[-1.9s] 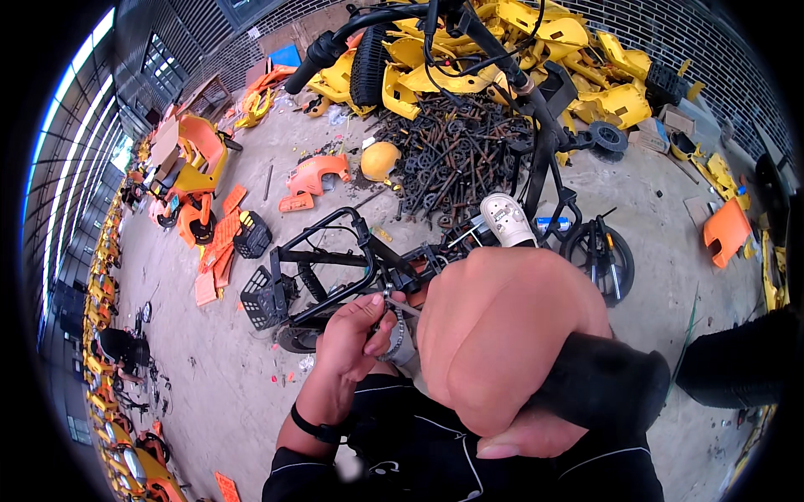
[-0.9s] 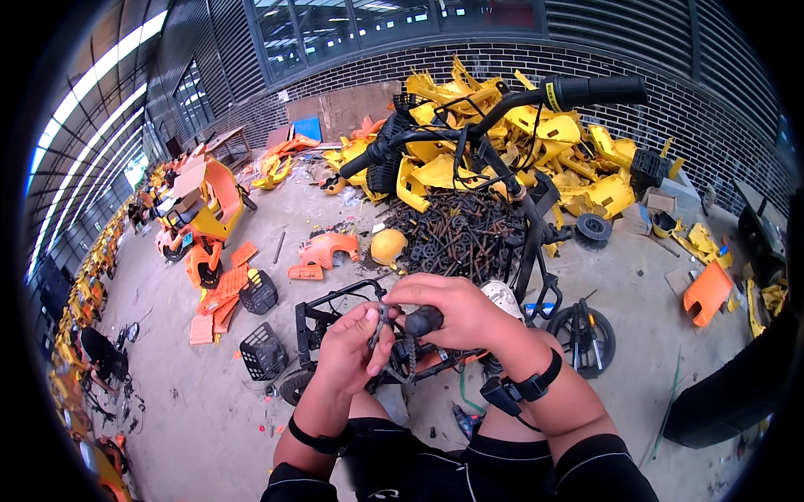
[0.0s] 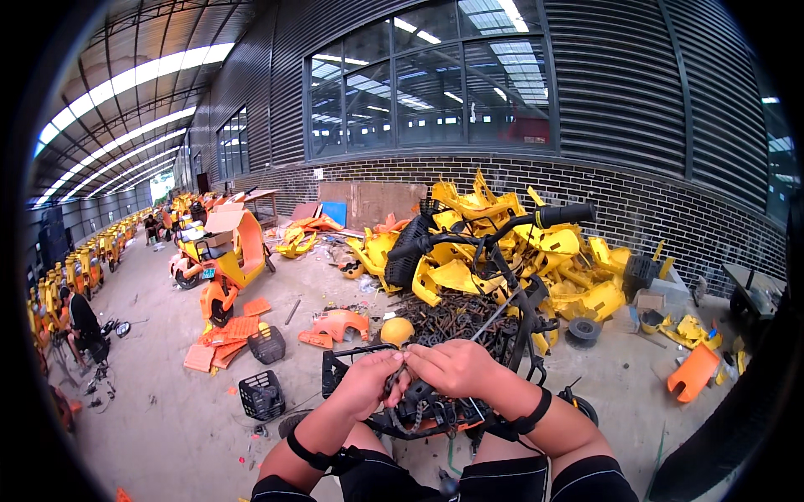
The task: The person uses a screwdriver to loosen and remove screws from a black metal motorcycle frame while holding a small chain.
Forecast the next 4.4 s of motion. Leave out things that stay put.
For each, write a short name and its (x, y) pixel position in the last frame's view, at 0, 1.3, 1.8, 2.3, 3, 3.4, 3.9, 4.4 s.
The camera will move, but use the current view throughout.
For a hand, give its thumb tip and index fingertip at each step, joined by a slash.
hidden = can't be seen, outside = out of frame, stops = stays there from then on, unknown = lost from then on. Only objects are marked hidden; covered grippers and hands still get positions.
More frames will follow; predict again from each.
black-handled screwdriver: (484, 329) (441, 355) (476, 322) (462, 327) (455, 327) (477, 322) (480, 323) (466, 314)
metal drive chain: (392, 380) (428, 361) (441, 323) (443, 336) (436, 363) (411, 372) (406, 370) (405, 365)
left hand: (397, 352)/(408, 367) (432, 335)/(443, 343) (436, 327)/(444, 324) (437, 341)/(444, 338) (425, 362)/(433, 364) (404, 358)/(410, 357) (398, 360)/(405, 359) (394, 348)/(412, 357)
right hand: (426, 370)/(413, 353) (449, 342)/(445, 322) (456, 323)/(454, 315) (453, 335)/(441, 323) (445, 338)/(435, 334) (460, 324)/(455, 325) (461, 327)/(457, 327) (446, 315)/(447, 313)

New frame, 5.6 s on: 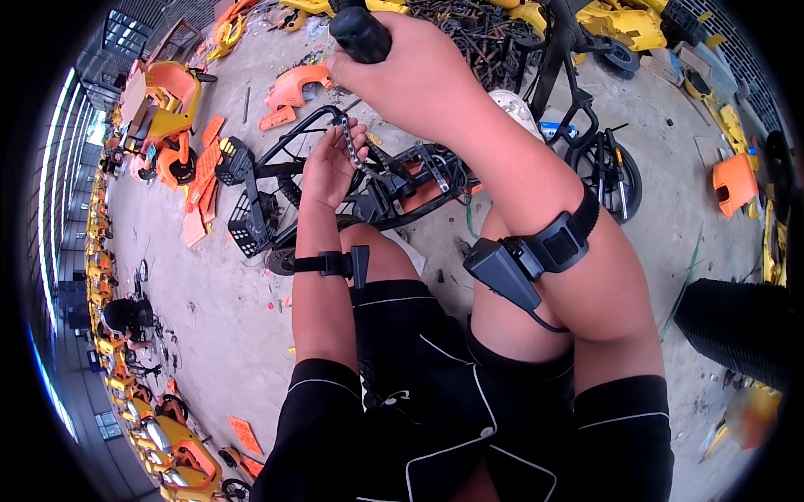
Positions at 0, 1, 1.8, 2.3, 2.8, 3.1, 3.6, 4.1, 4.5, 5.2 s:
black-handled screwdriver: (362, 38) (358, 164) (351, 72) (412, 27) (432, 31) (454, 54) (460, 80) (389, 101) (393, 126) (392, 130)
metal drive chain: (352, 148) (345, 127) (349, 137) (352, 143) (354, 149) (370, 151) (384, 158) (389, 159) (395, 163) (395, 165)
left hand: (330, 129)/(352, 124) (335, 130)/(355, 126) (313, 128)/(350, 121) (342, 139)/(351, 119) (347, 142)/(357, 128) (364, 148)/(371, 141) (382, 165)/(392, 162) (387, 166)/(398, 165) (392, 172)/(402, 169) (394, 174)/(405, 168)
right hand: (332, 71)/(350, 60) (390, 181)/(373, 170) (324, 98)/(346, 86) outside/(396, 15) outside outside/(452, 1) (535, 7)/(484, 14) (377, 59)/(425, 51) (369, 122)/(427, 77) (363, 134)/(427, 81)

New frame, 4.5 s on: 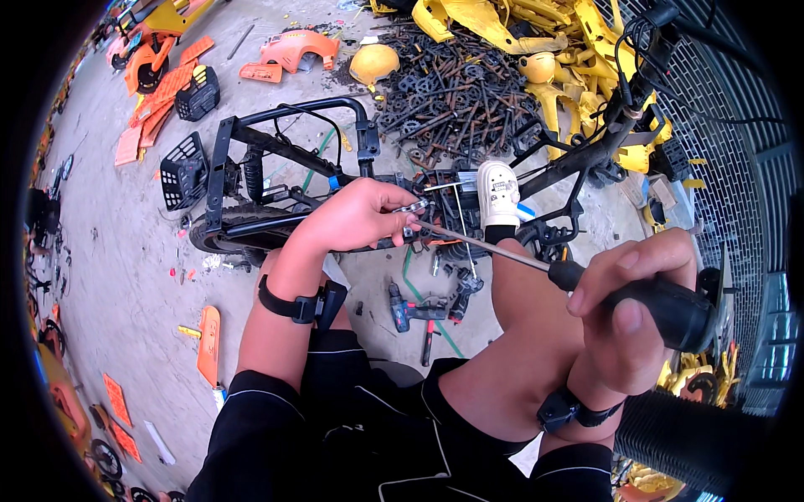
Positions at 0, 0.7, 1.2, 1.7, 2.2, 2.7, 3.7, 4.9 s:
black-handled screwdriver: (603, 291) (604, 298) (596, 300) (596, 308) (593, 306) (568, 263) (483, 237) (589, 156)
metal drive chain: (415, 211) (414, 213) (415, 216) (417, 216) (417, 217) (419, 228) hidden (432, 244)
left hand: (409, 220)/(417, 219) (411, 223)/(422, 220) (414, 224)/(420, 221) (415, 228)/(421, 220) (415, 228)/(421, 221) (413, 236)/(413, 231) (432, 269)/(437, 270) (428, 254)/(434, 250)
right hand: (633, 313)/(635, 257) (627, 322)/(636, 264) (606, 320)/(626, 257) (599, 336)/(624, 266) (591, 335)/(614, 263) (509, 275)/(510, 248) (476, 302)/(464, 297) (554, 186)/(536, 170)

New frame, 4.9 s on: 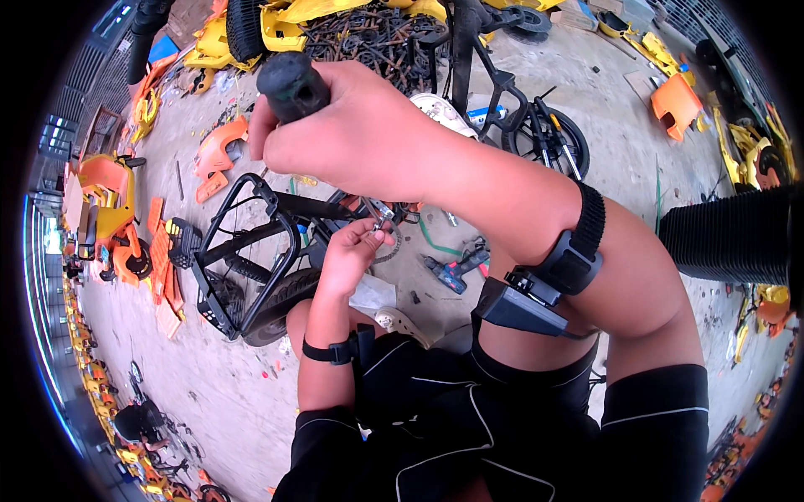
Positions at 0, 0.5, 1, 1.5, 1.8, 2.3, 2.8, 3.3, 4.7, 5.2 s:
black-handled screwdriver: (297, 90) (312, 117) (263, 147) (243, 153) (228, 230) (249, 242) (258, 264) (312, 117) (411, 87) (344, 129)
metal drive chain: (381, 223) (391, 228) (390, 257) hidden hidden hidden hidden (392, 247) (341, 208) (344, 209)
left hand: (382, 234)/(388, 226) (392, 242)/(399, 236) (385, 235)/(388, 229) (377, 234)/(379, 229) (377, 243)/(381, 236) (398, 255)/(406, 246) (402, 274)/(409, 263) (388, 255)/(395, 252) (328, 211)/(340, 194) (330, 211)/(345, 195)
right hand: (276, 163)/(268, 161) (328, 208)/(288, 215) (262, 198)/(260, 181) (260, 209)/(265, 203) (273, 260)/(277, 252) (299, 281)/(296, 277) (346, 301)/(333, 309) (305, 222)/(272, 226) (368, 35)/(319, 22) (313, 81)/(298, 56)

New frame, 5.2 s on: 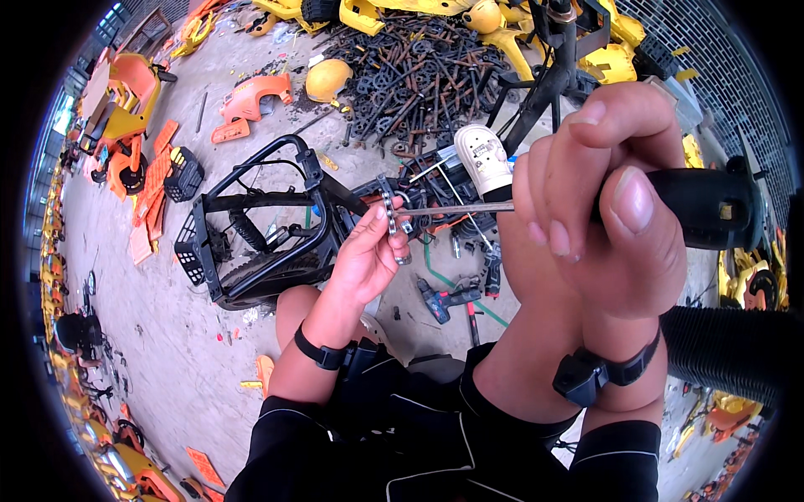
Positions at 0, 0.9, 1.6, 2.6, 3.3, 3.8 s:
black-handled screwdriver: (603, 203) (588, 222) (581, 229) (548, 292) (474, 403) (520, 250)
metal drive chain: (391, 213) (389, 216) (393, 219) (393, 225) (393, 219) (372, 222)
left hand: (376, 211)/(396, 199) (377, 212)/(395, 200) (382, 211)/(399, 202) (383, 211)/(399, 204) (389, 217)/(405, 216) (359, 208)/(382, 201)
right hand: (623, 158)/(562, 89) (619, 242)/(566, 144) (597, 262)/(552, 164) (434, 287)/(431, 269) (404, 351)/(391, 359) (456, 221)/(443, 215)

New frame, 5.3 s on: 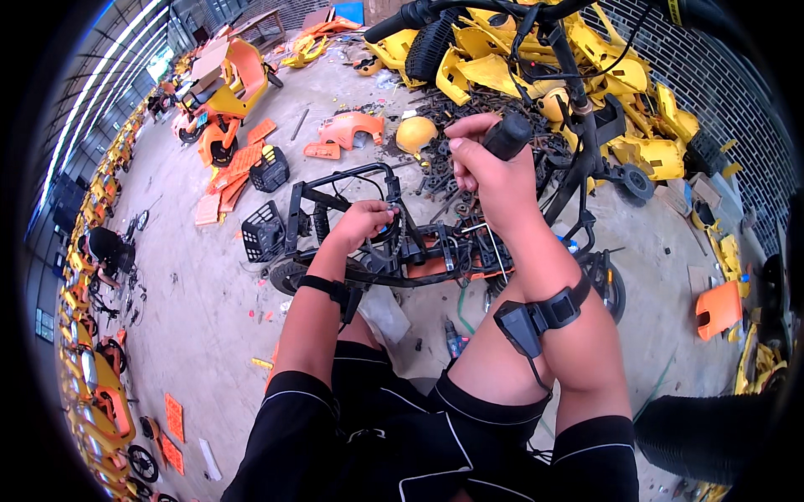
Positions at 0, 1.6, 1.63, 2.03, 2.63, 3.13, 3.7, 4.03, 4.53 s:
black-handled screwdriver: (505, 138) (421, 122) (422, 122) (419, 116) (408, 114) (406, 112) (394, 112) (386, 101) (360, 93)
left hand: (392, 215)/(397, 213) (387, 233)/(388, 225) stops
right hand: (452, 141)/(450, 133) (379, 126)/(382, 120) (380, 125)/(384, 119) (384, 120)/(393, 119) (370, 117)/(384, 120) (365, 117)/(379, 118) (358, 120)/(371, 119) (351, 110)/(367, 112) (334, 115)/(348, 116)

